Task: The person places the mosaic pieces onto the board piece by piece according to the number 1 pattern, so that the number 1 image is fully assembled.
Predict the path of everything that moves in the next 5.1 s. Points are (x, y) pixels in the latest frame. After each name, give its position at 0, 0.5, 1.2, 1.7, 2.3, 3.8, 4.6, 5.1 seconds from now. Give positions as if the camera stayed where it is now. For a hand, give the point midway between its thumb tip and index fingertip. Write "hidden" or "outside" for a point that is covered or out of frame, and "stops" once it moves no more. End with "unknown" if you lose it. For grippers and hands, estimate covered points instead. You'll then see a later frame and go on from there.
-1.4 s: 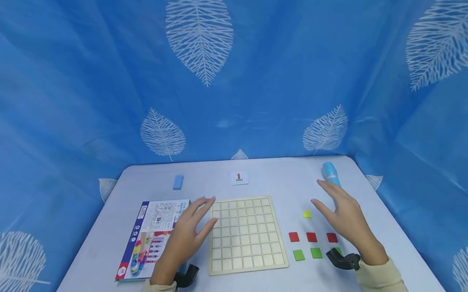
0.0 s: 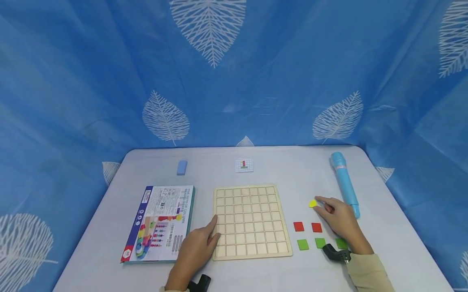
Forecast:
yellow triangular tile: (312, 204) (312, 203) (312, 204) (306, 203) (280, 194) (240, 196) stops
right hand: (318, 205) (317, 206) (317, 206) (312, 205) (284, 195) (243, 197) stops

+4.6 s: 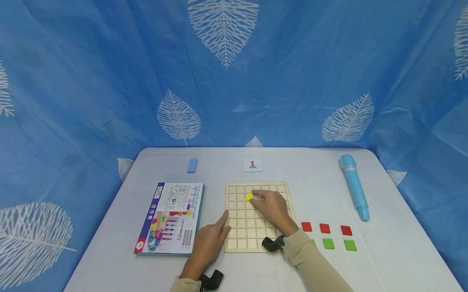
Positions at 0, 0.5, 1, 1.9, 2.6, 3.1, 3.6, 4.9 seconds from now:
red square tile: (306, 227) (306, 227) (306, 227) (306, 227) (306, 227) (306, 227) (307, 227) (306, 217)
right hand: (252, 197) (253, 195) (257, 193) (299, 213) (312, 226) (312, 229) (312, 229) (311, 219)

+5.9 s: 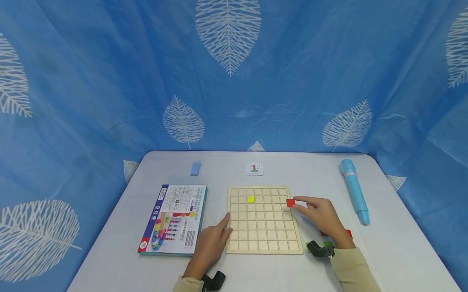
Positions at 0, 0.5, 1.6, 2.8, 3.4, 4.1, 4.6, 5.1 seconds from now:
red square tile: (291, 203) (278, 200) (260, 197) stops
right hand: (296, 204) (283, 200) (264, 197) (262, 198) (265, 196) (278, 202) (306, 214) (325, 224)

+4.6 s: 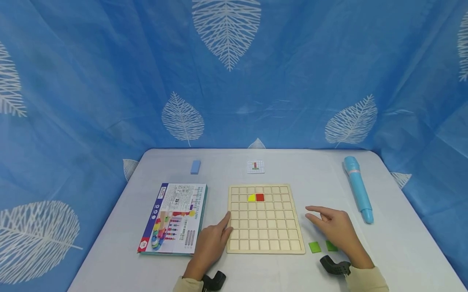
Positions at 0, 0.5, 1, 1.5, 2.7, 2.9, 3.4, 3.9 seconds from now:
red square tile: (328, 230) (328, 230) (328, 230) (328, 229) (328, 230) (328, 230) (325, 228) (311, 220)
right hand: (308, 213) (328, 223) (335, 231) (333, 232) (333, 233) (334, 233) (330, 230) (316, 224)

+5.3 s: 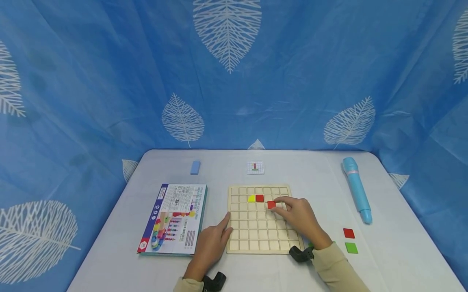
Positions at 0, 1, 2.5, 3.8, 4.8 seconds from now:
red square tile: (271, 205) (260, 205) stops
right hand: (274, 206) (263, 207) (263, 206) (315, 214) (356, 230)

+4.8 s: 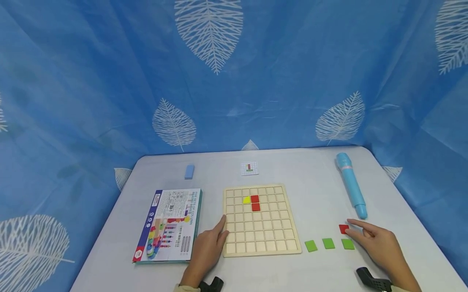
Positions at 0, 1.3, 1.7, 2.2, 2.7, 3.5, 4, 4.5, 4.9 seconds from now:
red square tile: (344, 229) (344, 227) (344, 226) (340, 225) (321, 223) (297, 218) (280, 215) (267, 213) (260, 213)
right hand: (351, 225) (347, 228) (347, 227) (344, 226) (323, 222) (299, 219) (281, 215) (269, 214) (261, 215)

